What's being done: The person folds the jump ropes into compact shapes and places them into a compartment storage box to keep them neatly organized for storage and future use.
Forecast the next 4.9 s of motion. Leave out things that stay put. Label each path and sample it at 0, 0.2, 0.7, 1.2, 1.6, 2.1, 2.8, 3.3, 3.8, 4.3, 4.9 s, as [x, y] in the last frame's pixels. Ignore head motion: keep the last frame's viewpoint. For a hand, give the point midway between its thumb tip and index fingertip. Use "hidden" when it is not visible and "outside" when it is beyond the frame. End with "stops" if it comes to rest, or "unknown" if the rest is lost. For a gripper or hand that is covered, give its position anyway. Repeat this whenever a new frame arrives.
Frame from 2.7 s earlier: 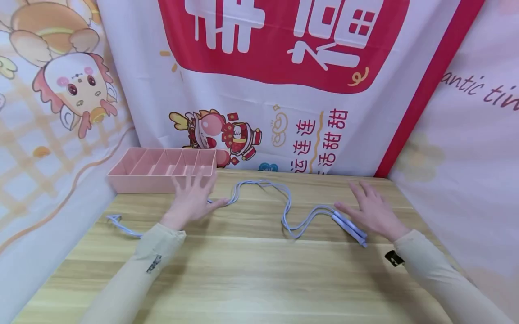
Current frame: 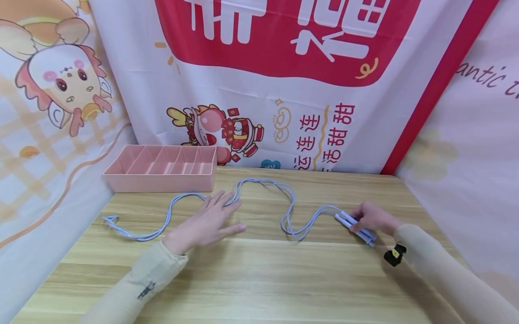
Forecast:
light blue jump rope: [351, 224] [351, 224] [349, 221] [339, 221] [317, 228] [308, 234] [312, 230] [312, 229] [318, 213] [328, 196] [342, 181]
left hand: [240, 213] [241, 214] [255, 213] [275, 207] [286, 210] [283, 225] [275, 216] [268, 208] [269, 205] [274, 213] [277, 213]
right hand: [344, 228] [343, 225] [339, 220] [331, 224] [313, 235] [303, 239] [308, 237] [308, 236] [314, 220] [323, 199] [337, 183]

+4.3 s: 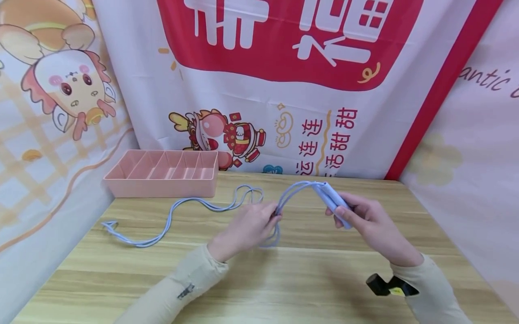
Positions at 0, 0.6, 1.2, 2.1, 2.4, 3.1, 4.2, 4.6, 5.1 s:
light blue jump rope: [332, 200] [347, 184] [334, 194] [319, 207] [316, 209] [304, 224] [307, 222] [314, 217] [312, 223]
left hand: [276, 217] [280, 218] [284, 220] [289, 231] [289, 235] [290, 242] [290, 249] [278, 246] [268, 238]
right hand: [327, 203] [341, 186] [325, 197] [308, 212] [303, 213] [291, 231] [293, 228] [299, 222] [301, 233]

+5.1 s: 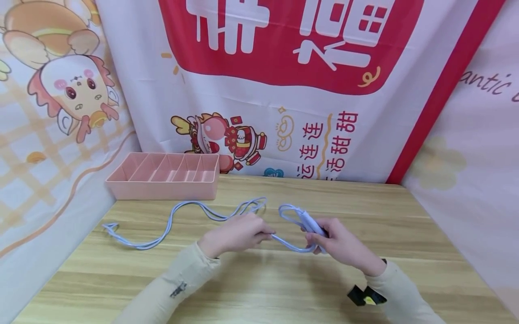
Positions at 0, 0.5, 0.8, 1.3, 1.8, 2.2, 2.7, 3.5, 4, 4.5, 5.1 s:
light blue jump rope: [311, 225] [305, 231] [302, 242] [294, 258] [298, 251] [300, 245] [301, 248] [302, 242] [307, 233] [306, 231] [305, 226]
left hand: [267, 240] [267, 236] [268, 234] [278, 246] [285, 249] [285, 243] [287, 244] [286, 239] [293, 230] [291, 226] [296, 229]
right hand: [299, 236] [301, 244] [300, 254] [301, 266] [298, 259] [296, 255] [295, 257] [291, 252] [294, 241] [291, 236] [294, 232]

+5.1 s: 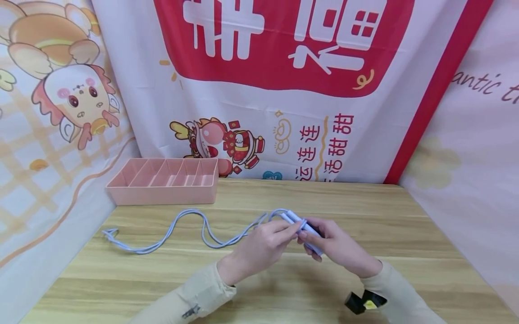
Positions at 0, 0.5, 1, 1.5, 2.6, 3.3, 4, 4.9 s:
light blue jump rope: [302, 226] [303, 225] [301, 220] [304, 219] [303, 237] [292, 251] [299, 247] [305, 221]
left hand: [294, 230] [295, 229] [296, 231] [298, 234] [279, 238] [278, 236] [290, 239] [288, 226]
right hand: [292, 233] [296, 229] [297, 225] [301, 223] [300, 238] [281, 254] [285, 249] [294, 221]

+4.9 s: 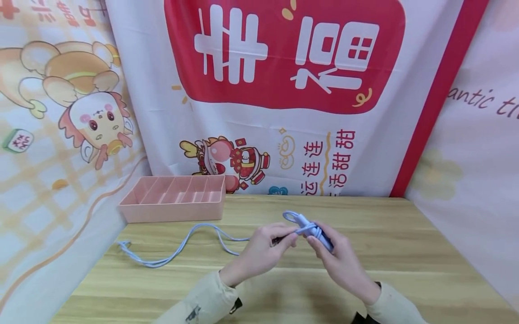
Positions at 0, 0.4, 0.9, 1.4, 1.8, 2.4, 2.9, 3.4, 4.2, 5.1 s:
light blue jump rope: [312, 230] [309, 231] [306, 232] [309, 237] [309, 234] [307, 235] [311, 233] [317, 232] [298, 263] [306, 242]
left hand: [296, 236] [297, 240] [296, 243] [301, 249] [301, 245] [302, 250] [304, 249] [296, 250] [280, 248] [292, 237]
right hand: [302, 231] [303, 231] [299, 232] [298, 236] [304, 233] [302, 240] [304, 237] [310, 236] [287, 265] [292, 239]

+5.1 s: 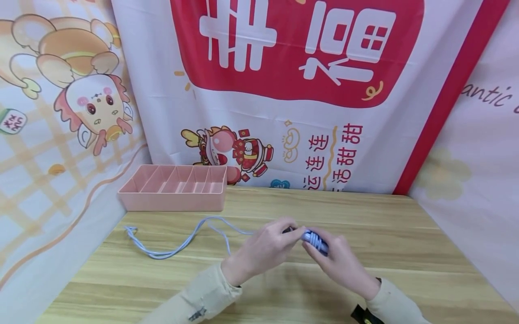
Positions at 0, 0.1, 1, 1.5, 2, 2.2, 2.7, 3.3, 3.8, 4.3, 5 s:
light blue jump rope: [313, 239] [314, 235] [314, 230] [313, 234] [315, 236] [316, 235] [321, 233] [322, 239] [313, 252] [309, 255] [305, 259]
left hand: [299, 234] [300, 234] [302, 238] [302, 247] [306, 254] [307, 253] [305, 247] [291, 247] [284, 234] [284, 232] [293, 243]
right hand: [298, 236] [302, 234] [305, 230] [303, 232] [302, 241] [304, 240] [309, 235] [314, 244] [300, 257] [293, 250] [289, 261]

